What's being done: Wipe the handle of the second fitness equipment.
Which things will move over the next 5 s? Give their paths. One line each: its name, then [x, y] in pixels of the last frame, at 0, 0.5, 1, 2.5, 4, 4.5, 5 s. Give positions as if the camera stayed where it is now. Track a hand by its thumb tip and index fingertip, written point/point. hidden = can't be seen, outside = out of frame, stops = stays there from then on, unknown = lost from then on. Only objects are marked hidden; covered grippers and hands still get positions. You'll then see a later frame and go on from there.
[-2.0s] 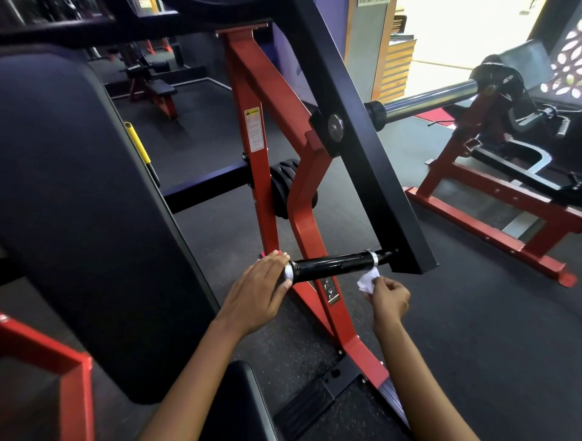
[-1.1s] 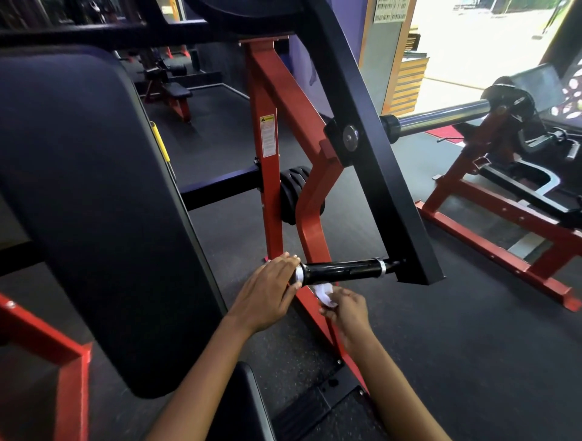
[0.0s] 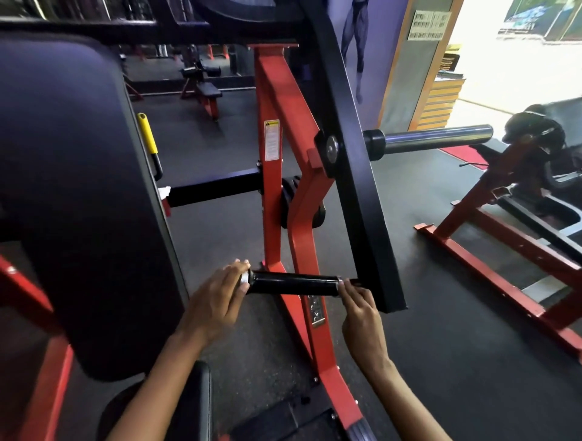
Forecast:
small white wipe: hidden hidden [338, 303] [234, 283] [223, 274] [223, 281] [229, 279]
left hand: [246, 284]/[248, 264] [247, 285]/[250, 265] [245, 284]/[249, 265] [176, 274]/[168, 245] [122, 246]/[123, 208] [125, 246]/[128, 213] [131, 236]/[135, 207]
right hand: [356, 319]/[343, 285] [354, 302]/[341, 286] [349, 306]/[351, 304] [242, 298]/[234, 290] [223, 291]/[226, 293] [233, 276]/[225, 275] [222, 276]/[226, 286]

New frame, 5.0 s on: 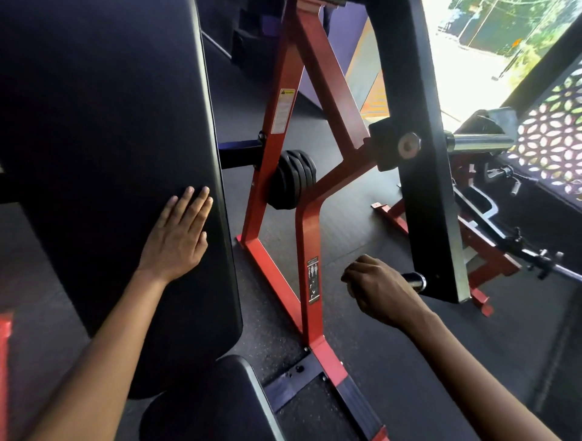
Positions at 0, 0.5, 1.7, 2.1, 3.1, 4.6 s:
small white wipe: [357, 286] [356, 283] [288, 253] [162, 373] hidden hidden
left hand: [203, 231]/[206, 195] [203, 231]/[205, 194] [205, 284]/[195, 248] outside unknown
right hand: [354, 284]/[349, 292] [352, 311]/[363, 318] [303, 256]/[284, 248] [175, 357]/[155, 375] unknown

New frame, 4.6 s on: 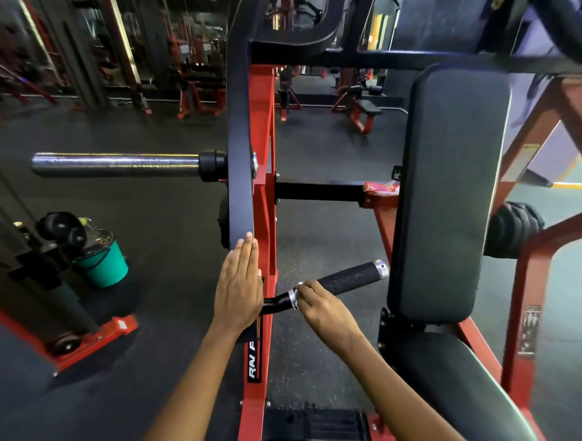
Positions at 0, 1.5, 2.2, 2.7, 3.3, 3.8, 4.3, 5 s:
small white wipe: [297, 289] [293, 291] [360, 270] [306, 294] [366, 263] hidden hidden [393, 269]
right hand: [309, 303]/[300, 298] [300, 326]/[291, 305] [358, 283]/[356, 271] [309, 313]/[303, 296] [372, 270]/[370, 258] [317, 268]/[308, 269] [325, 269]/[310, 275] [402, 280]/[401, 263]

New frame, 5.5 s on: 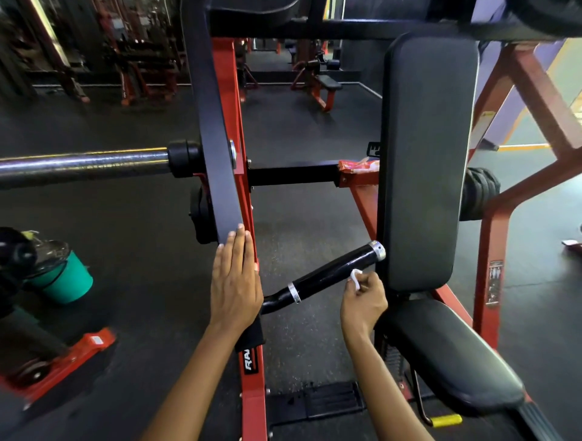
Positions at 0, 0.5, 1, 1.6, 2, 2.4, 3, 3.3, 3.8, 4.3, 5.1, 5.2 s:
small white wipe: [356, 278] [322, 295] [375, 272] [302, 307] [311, 291] [295, 285] [298, 289] [300, 291] [296, 299] [294, 309] [373, 241] [382, 249]
left hand: [251, 264]/[242, 235] [252, 263]/[241, 234] [251, 263]/[241, 234] [251, 263]/[242, 233] [251, 264]/[242, 234] [250, 263]/[242, 233] [250, 263]/[242, 233] [250, 264]/[242, 234] [251, 263]/[243, 234] [252, 263]/[242, 235] [339, 281]/[329, 255] [338, 281]/[327, 255]
right hand: [353, 279]/[352, 281] [325, 292]/[325, 298] [374, 272]/[378, 271] [300, 305]/[293, 300] [318, 299]/[312, 284] [307, 309]/[294, 287] [299, 302]/[289, 291] [305, 315]/[297, 299] [295, 299]/[294, 284] [303, 318]/[296, 306] [381, 260]/[372, 247] [388, 271]/[380, 255]

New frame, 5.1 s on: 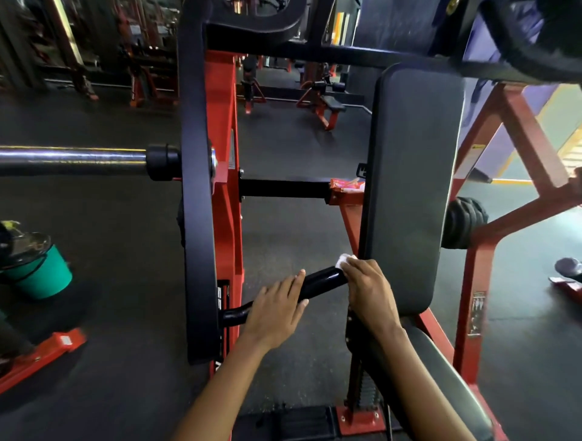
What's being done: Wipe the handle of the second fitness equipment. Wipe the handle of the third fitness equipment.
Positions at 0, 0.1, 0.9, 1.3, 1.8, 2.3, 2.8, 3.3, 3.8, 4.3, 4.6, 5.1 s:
small white wipe: [345, 261] [353, 270] [350, 269] [354, 280] [356, 283] [355, 267] [322, 230] [170, 249] outside outside hidden hidden
left hand: [306, 299]/[299, 271] [305, 299]/[298, 272] [305, 298]/[298, 271] [306, 299]/[299, 271] [306, 298]/[299, 272] [307, 299]/[301, 274] [288, 260]/[285, 244] [130, 272]/[121, 253] outside unknown
right hand: [351, 281]/[343, 267] [358, 293]/[350, 276] [363, 298]/[350, 277] [356, 266]/[347, 272] [361, 278]/[360, 285] [356, 258]/[356, 267] [323, 225]/[318, 228] [167, 244]/[171, 251] outside outside unknown

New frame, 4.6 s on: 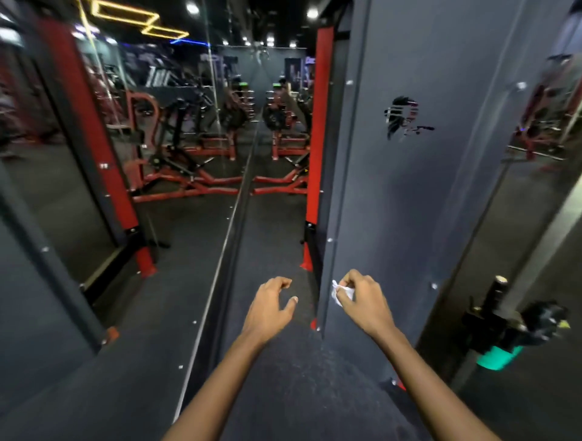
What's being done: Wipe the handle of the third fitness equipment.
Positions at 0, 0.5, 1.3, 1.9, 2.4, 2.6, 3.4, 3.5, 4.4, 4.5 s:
small white wipe: [341, 292] [297, 199] [271, 155] [271, 141] [273, 128] [277, 128] [281, 120] [281, 119] [292, 115] [294, 115]
left hand: [292, 292]/[288, 278] [264, 212]/[259, 204] [249, 162]/[248, 159] [255, 143]/[254, 141] [258, 128]/[258, 126] [262, 127]/[263, 124] [269, 123]/[269, 121] [270, 121]/[270, 120] [284, 117]/[285, 115] [287, 117]/[288, 116]
right hand: [337, 284]/[341, 288] [295, 195]/[292, 197] [271, 154]/[269, 154] [270, 140]/[269, 140] [273, 125]/[273, 128] [278, 126]/[276, 126] [281, 119]/[281, 119] [282, 120]/[282, 119] [293, 114]/[293, 114] [295, 115]/[294, 114]

